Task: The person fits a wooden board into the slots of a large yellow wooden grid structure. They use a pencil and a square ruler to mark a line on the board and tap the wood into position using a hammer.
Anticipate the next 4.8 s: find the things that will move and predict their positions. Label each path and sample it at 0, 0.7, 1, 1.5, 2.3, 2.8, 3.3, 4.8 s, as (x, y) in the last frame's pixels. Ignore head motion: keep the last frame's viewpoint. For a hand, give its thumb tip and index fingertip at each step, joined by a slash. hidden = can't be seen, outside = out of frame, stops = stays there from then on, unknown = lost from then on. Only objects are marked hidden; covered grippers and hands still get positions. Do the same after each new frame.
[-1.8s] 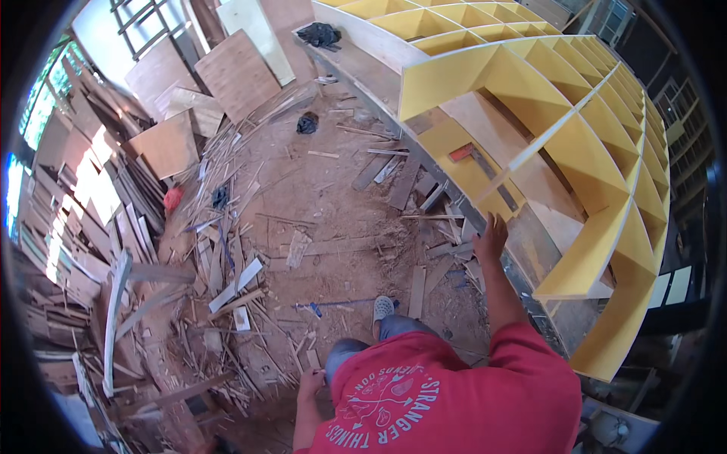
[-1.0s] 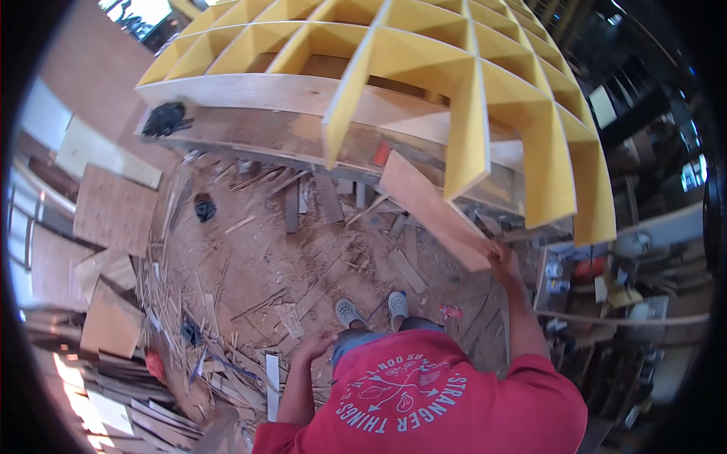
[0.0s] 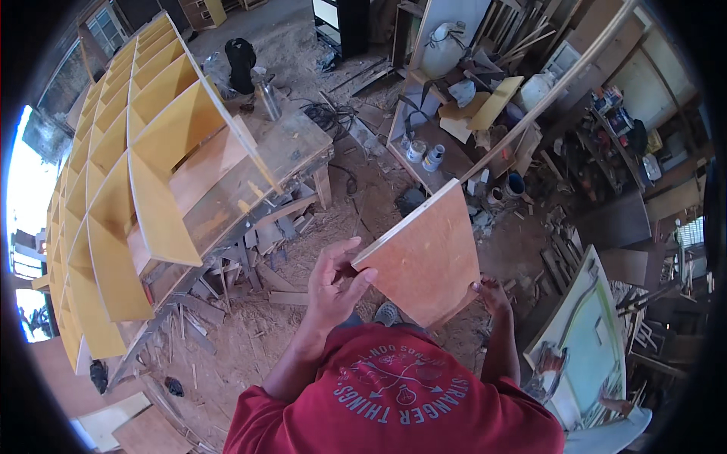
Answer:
plywood board with one yellow face: (423, 255) (376, 65) (338, 24) outside outside (225, 1) (197, 5) (106, 94)
left hand: (371, 270)/(361, 249) (374, 82)/(367, 75) (348, 67)/(345, 66) (318, 27)/(315, 28) outside outside (201, 7)/(200, 8) (122, 73)/(121, 77)
right hand: (473, 286)/(470, 284) (422, 94)/(417, 105) (383, 38)/(378, 51) (331, 12)/(322, 16) outside outside/(245, 3) outside (93, 99)/(90, 105)

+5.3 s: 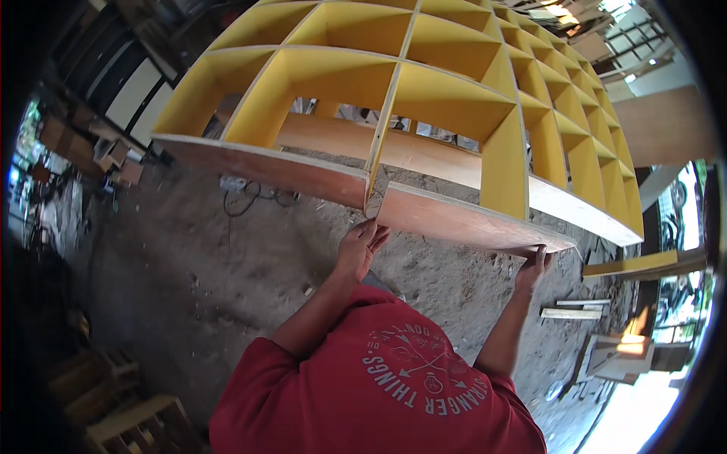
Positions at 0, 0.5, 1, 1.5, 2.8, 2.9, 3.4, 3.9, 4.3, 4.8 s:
plywood board with one yellow face: (471, 224) (455, 221) (461, 229) (461, 232) (436, 239) (435, 240) (456, 239) (470, 252) (428, 242) (428, 242)
left hand: (371, 222)/(378, 220) (358, 220)/(363, 215) (364, 219)/(369, 214) (365, 220)/(368, 216) (352, 220)/(356, 213) (352, 220)/(356, 213) (360, 221)/(363, 217) (368, 226)/(370, 222) (364, 228)/(366, 225) (384, 250)/(385, 247)
right hand: (543, 247)/(549, 237) (530, 250)/(537, 239) (535, 257)/(540, 247) (531, 253)/(545, 244) (514, 248)/(534, 239) (515, 248)/(534, 239) (525, 248)/(539, 240) (520, 239)/(574, 236) (498, 240)/(539, 241) (435, 351)/(435, 353)

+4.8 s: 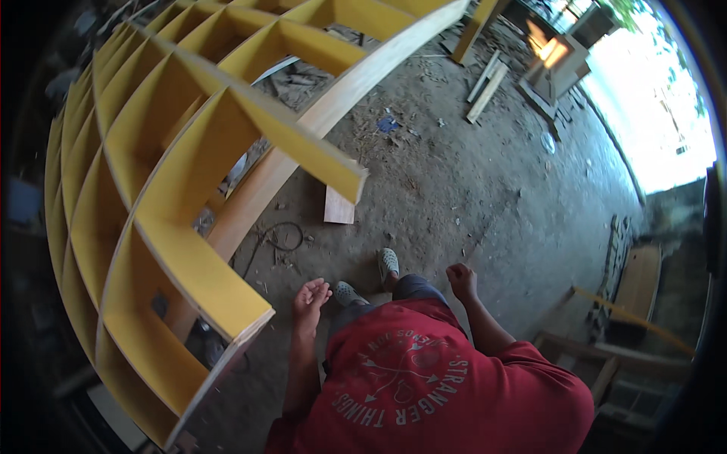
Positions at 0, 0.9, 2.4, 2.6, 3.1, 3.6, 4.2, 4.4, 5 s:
plywood board with one yellow face: (340, 202) (340, 202) (403, 166) (401, 150) (420, 184) (410, 255) (363, 235) (344, 225) (330, 222)
left hand: (324, 286)/(322, 280) (375, 271)/(370, 273) (392, 192)/(391, 192) (403, 186)/(406, 182) (433, 140)/(450, 133) (376, 246)/(387, 210) (300, 290)/(301, 284) (288, 289)/(291, 282) (285, 301)/(287, 294)
right hand: (449, 268)/(451, 268) (438, 296)/(438, 298) (433, 218)/(431, 214) (446, 222)/(442, 215) (489, 233)/(488, 220) (473, 250)/(463, 237) (454, 195)/(452, 181) (432, 167)/(433, 149) (404, 150)/(405, 128)

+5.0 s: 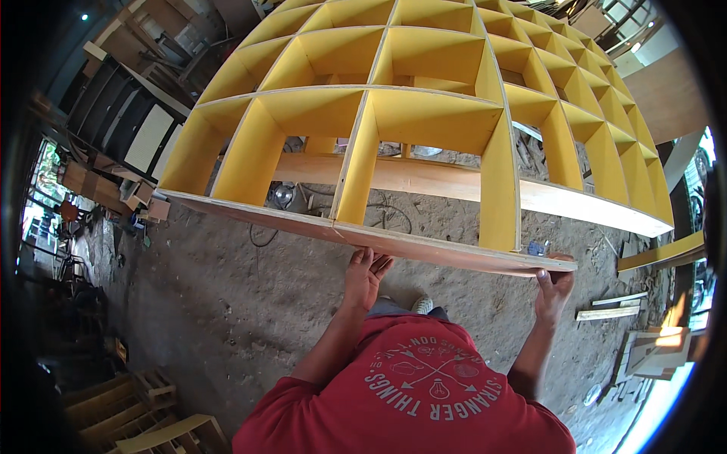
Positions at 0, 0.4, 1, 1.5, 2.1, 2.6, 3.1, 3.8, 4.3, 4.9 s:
plywood board with one yellow face: (454, 252) (460, 252) (473, 259) (462, 261) (456, 260) (455, 256) (468, 275) (423, 312) (480, 287) (462, 251)
left hand: (366, 251)/(372, 250) (367, 254)/(372, 249) (369, 254)/(371, 252) (359, 252)/(364, 253) (358, 252)/(360, 247) (358, 249)/(362, 244) (374, 264)/(377, 257) (504, 331)/(506, 321) (409, 305)/(398, 311) (375, 250)/(382, 243)
right hand: (540, 271)/(554, 261) (542, 273)/(556, 259) (556, 272)/(568, 254) (539, 276)/(564, 251) (524, 272)/(578, 252) (527, 270)/(571, 250) (540, 301)/(559, 289) (504, 337)/(515, 320) (571, 342)/(583, 328) (558, 287)/(565, 279)

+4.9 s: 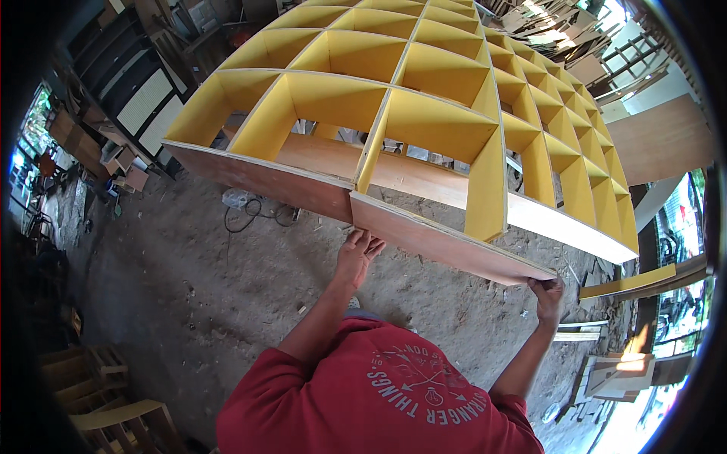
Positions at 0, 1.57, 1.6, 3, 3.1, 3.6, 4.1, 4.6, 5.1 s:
plywood board with one yellow face: (449, 241) (441, 239) (439, 238) (222, 317) (201, 314) (146, 272) (146, 174) (169, 114) (203, 78)
left hand: (367, 233)/(373, 229) (341, 225)/(346, 220) (342, 224)/(346, 220) (173, 350)/(174, 338) (161, 350)/(161, 338) (117, 315)/(119, 301) (113, 182)/(118, 175) (142, 127)/(150, 128) (168, 83)/(177, 83)
right hand: (531, 280)/(538, 274) (522, 263)/(526, 253) (522, 263)/(526, 253) (277, 287)/(269, 277) (252, 279)/(243, 270) (189, 226)/(177, 223) (184, 168)/(181, 161) (190, 106)/(189, 95) (222, 67)/(230, 55)

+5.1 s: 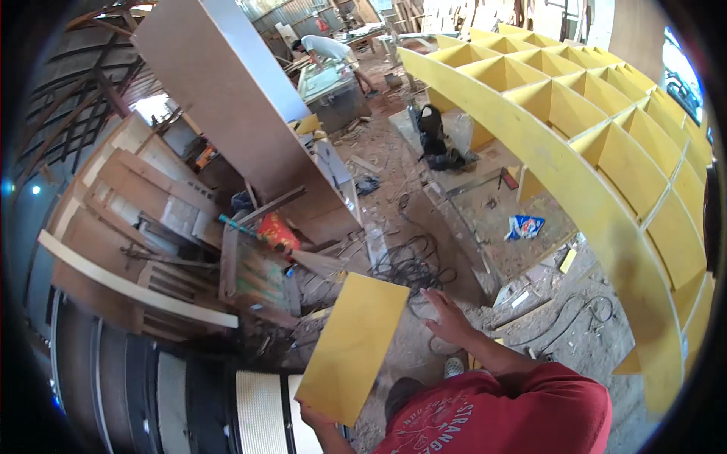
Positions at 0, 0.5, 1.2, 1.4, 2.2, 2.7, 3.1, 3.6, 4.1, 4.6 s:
plywood board with one yellow face: (353, 346) (347, 277) (336, 272) (341, 256) (397, 231) (520, 385) outside hidden hidden hidden
claw hammer: (430, 167) (430, 167) (430, 176) (432, 157) (494, 252) outside hidden hidden hidden hidden
left hand: (297, 396)/(311, 383) (309, 279)/(317, 281) (299, 270)/(304, 276) (304, 252)/(310, 259) (359, 199)/(365, 207) (508, 281)/(514, 298) (608, 398)/(596, 423) unknown
right hand: (428, 322)/(427, 292) (431, 238)/(436, 234) (416, 160)/(420, 166) (411, 150)/(411, 154) (467, 241)/(470, 253) (549, 453)/outside unknown

